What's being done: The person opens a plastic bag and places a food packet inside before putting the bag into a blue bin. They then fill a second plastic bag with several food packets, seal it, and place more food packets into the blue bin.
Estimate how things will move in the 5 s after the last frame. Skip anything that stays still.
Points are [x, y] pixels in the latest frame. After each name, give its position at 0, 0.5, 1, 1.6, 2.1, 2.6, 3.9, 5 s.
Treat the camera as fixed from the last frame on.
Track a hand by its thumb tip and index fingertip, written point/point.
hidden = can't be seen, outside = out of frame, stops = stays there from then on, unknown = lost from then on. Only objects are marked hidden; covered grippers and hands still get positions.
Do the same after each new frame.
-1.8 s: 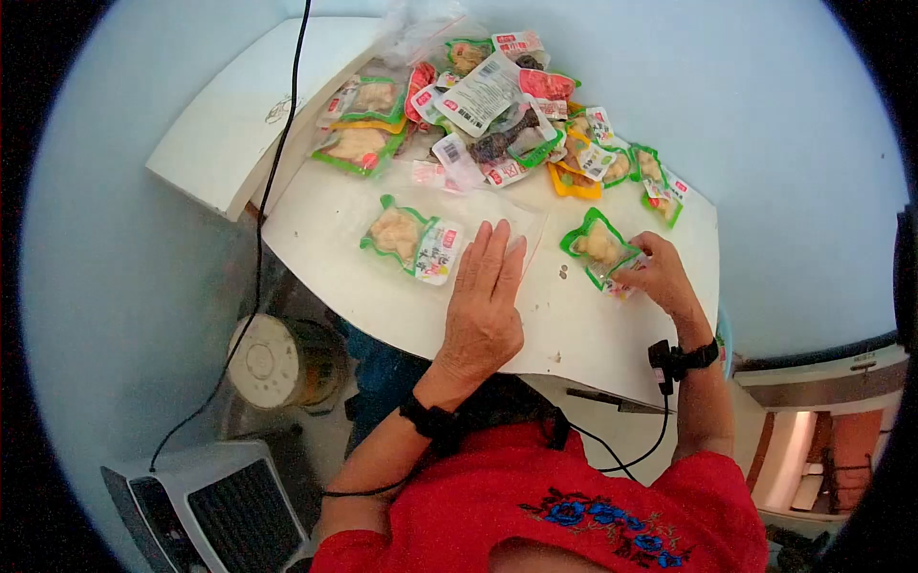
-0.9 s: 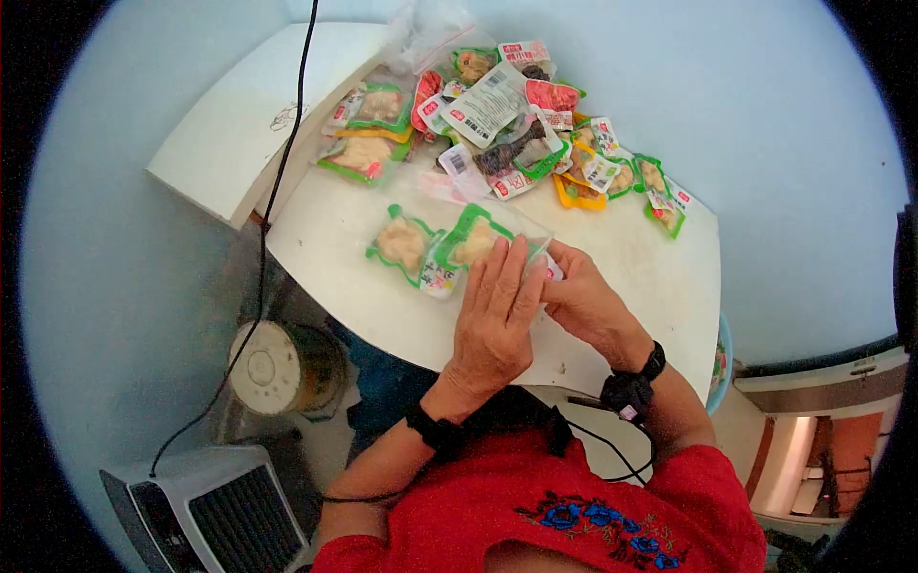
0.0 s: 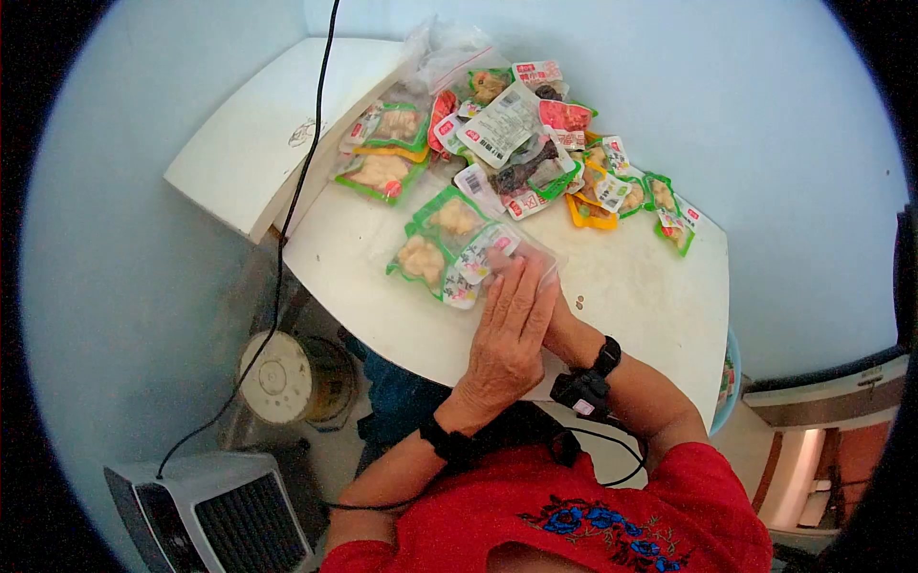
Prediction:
clear zip bag with red seal: [468, 252] [470, 252] [470, 256] [494, 272] [501, 272] hidden [475, 273] [457, 268]
lime-green packet of pale food: [677, 229] [677, 229] [677, 229] [677, 229] [677, 229] [678, 238] [639, 313] [424, 274]
right hand: [511, 250]/[497, 252] [523, 264]/[509, 252] [510, 263]/[504, 265] [613, 274]/[599, 268] [696, 246]/[700, 231] [679, 273]/[675, 259] [666, 331]/[657, 301] [499, 287]/[484, 280]

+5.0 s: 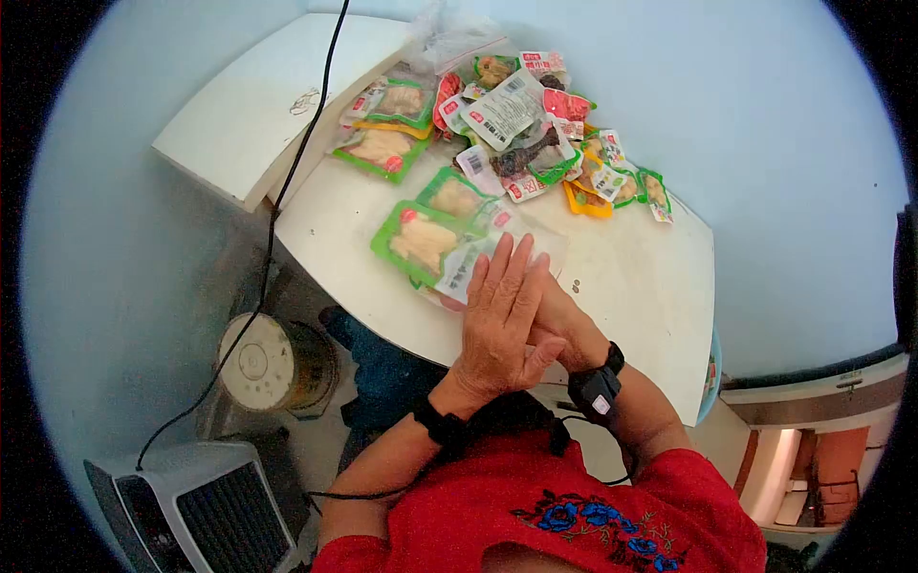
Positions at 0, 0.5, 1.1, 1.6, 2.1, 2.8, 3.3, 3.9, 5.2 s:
clear zip bag with red seal: [468, 241] [473, 242] [488, 244] [491, 244] [494, 245] [483, 245] [485, 245] [479, 246] [492, 238]
yellow packet of brown food: [587, 199] [587, 199] [587, 199] [586, 207] [644, 251] [608, 288] [626, 310] [564, 289] [483, 206]
left hand: [569, 338]/[539, 255] [567, 334]/[547, 261] [551, 312]/[549, 259] [548, 307]/[552, 257] [547, 304]/[552, 253] [533, 302]/[553, 255] [526, 305]/[557, 256] [539, 303]/[561, 254] [549, 319]/[561, 258]
right hand: [505, 264]/[489, 257] [502, 291]/[499, 291] [616, 221]/[608, 232] [607, 214]/[606, 230] [666, 264]/[648, 266] [633, 274]/[644, 259] [656, 310]/[645, 288] [601, 295]/[580, 276] [518, 240]/[519, 257]

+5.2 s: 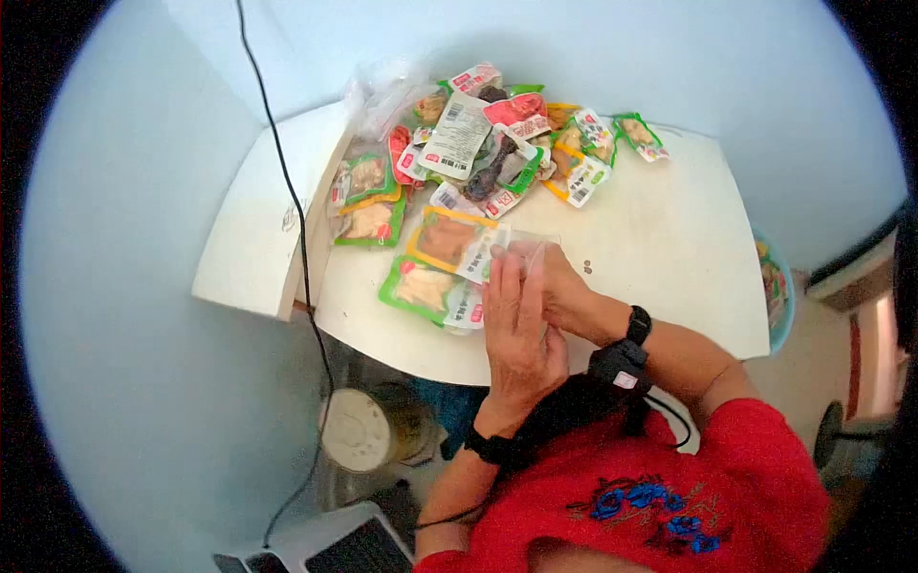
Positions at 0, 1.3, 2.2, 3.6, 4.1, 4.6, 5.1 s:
clear zip bag with red seal: [465, 272] [478, 246] [548, 195] [569, 203] [560, 202] [573, 209] [564, 233]
lime-green packet of pale food: [432, 294] hidden [479, 256] [492, 257] [504, 258] [507, 256] [512, 269]
yellow packet of brown food: [458, 242] hidden [591, 204] [605, 212] [603, 205] [610, 209] [600, 235]
left hand: [550, 319]/[530, 264] [411, 284]/[415, 246] [440, 209]/[405, 178] [534, 185]/[521, 175] [443, 220]/[430, 220] [532, 186]/[518, 168] [520, 207]/[510, 206]
right hand: [496, 260]/[504, 274] [549, 186]/[558, 176] [584, 143]/[591, 148] [580, 167]/[574, 167] [583, 150]/[581, 157] [582, 156]/[576, 163] [594, 187]/[576, 153]

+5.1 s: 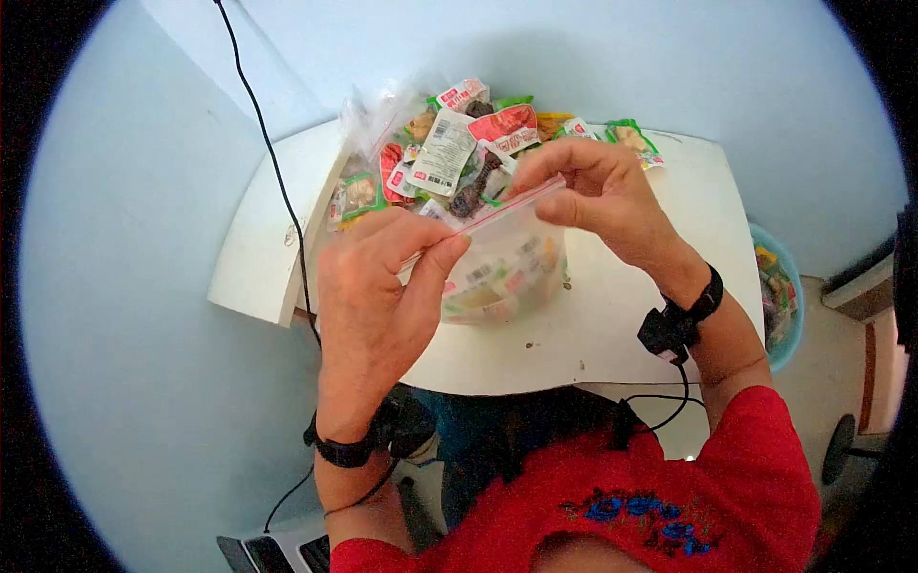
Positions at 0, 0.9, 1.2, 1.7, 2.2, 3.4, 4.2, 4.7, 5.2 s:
clear zip bag with red seal: [496, 264] [515, 300] [518, 305] [506, 288] [517, 286] [822, 281] [783, 294] [742, 270] [735, 261]
green and white snack packet: hidden hidden hidden hidden [491, 300] [809, 280] [779, 303] [737, 280] hidden
green and white snack packet: hidden hidden hidden hidden [552, 274] [845, 283] [792, 280] [747, 257] hidden
lime-green packet of pale food: [470, 291] [491, 335] [489, 336] [476, 292] hidden hidden hidden hidden hidden
yellow packet of brown food: [534, 265] [561, 302] [555, 304] [546, 266] hidden hidden hidden hidden hidden
left hand: [450, 241]/[441, 241] [500, 266]/[498, 270] [505, 284]/[503, 282] [433, 282]/[470, 273] [494, 309]/[495, 292] [668, 344]/[666, 317] [659, 343]/[662, 335] [666, 346]/[665, 337] [668, 347]/[669, 336]
right hand: [530, 216]/[516, 180] [564, 335]/[536, 303] [572, 317]/[543, 243] [551, 289]/[537, 275] [558, 272]/[548, 266] [842, 303]/[837, 285] [804, 293]/[798, 285] [755, 299]/[757, 295] [742, 275]/[742, 274]

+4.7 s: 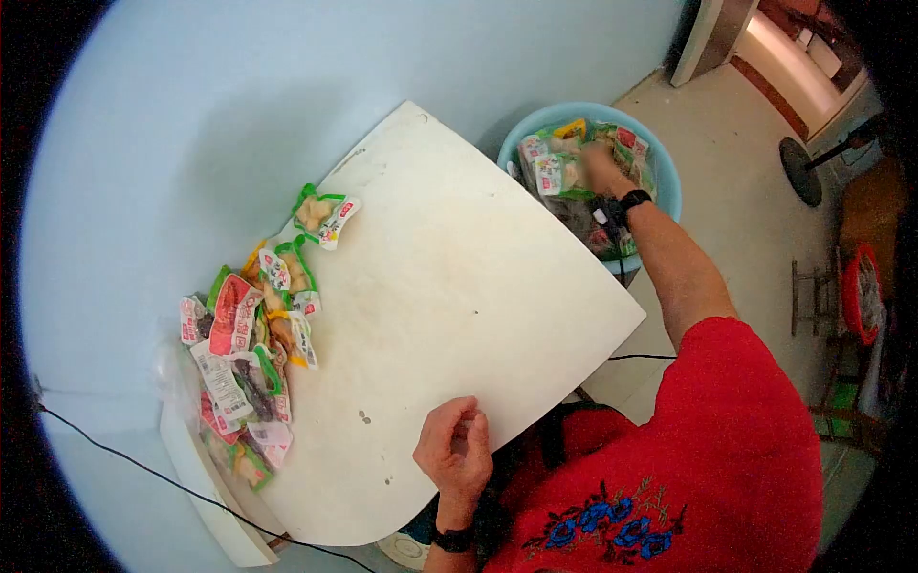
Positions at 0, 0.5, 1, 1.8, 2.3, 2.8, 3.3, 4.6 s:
clear zip bag with red seal: hidden hidden hidden hidden hidden hidden [175, 419] [260, 385]
left hand: [476, 413]/[470, 402] [479, 412]/[472, 399] [478, 411]/[471, 399] [471, 421]/[463, 407] [294, 412]/[304, 406] [236, 439]/[243, 423] [274, 430]/[279, 410] [226, 431]/[239, 398]
right hand: [594, 174]/[593, 167] [559, 169]/[559, 167] [557, 160]/[564, 161] [553, 168]/[543, 155] [358, 130]/[372, 112] [172, 396]/[165, 391] [185, 417]/[168, 408] [243, 355]/[241, 336]

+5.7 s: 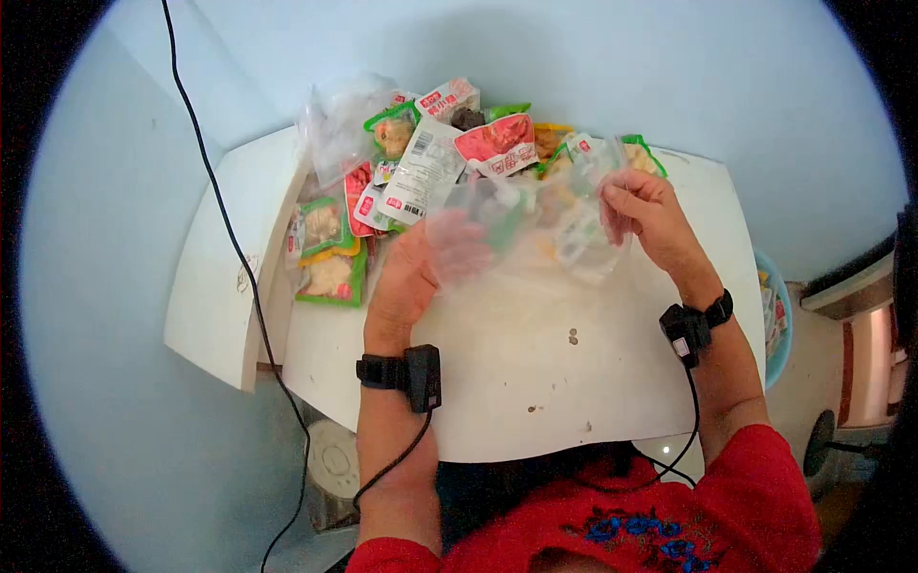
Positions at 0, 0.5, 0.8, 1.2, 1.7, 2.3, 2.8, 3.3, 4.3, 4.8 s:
clear zip bag with red seal: [528, 218] [505, 217] [520, 196] [529, 195] [468, 274] [445, 348] [432, 336] [421, 333] [408, 356] [412, 359]
left hand: [428, 229]/[462, 214] [392, 212]/[416, 204] [423, 214]/[450, 210] [442, 227]/[452, 232] [372, 316]/[380, 331] [543, 365]/[519, 359] [508, 352]/[499, 359] [492, 360]/[489, 362] [482, 382]/[468, 374] [484, 375]/[469, 355]
right hand: [609, 186]/[601, 198] [603, 190]/[602, 203] [619, 171]/[616, 188] [620, 172]/[618, 190] [551, 244]/[559, 257] [510, 294]/[507, 322] [508, 317]/[514, 330] [497, 328]/[504, 340] [505, 351]/[456, 328] [506, 355]/[453, 328]

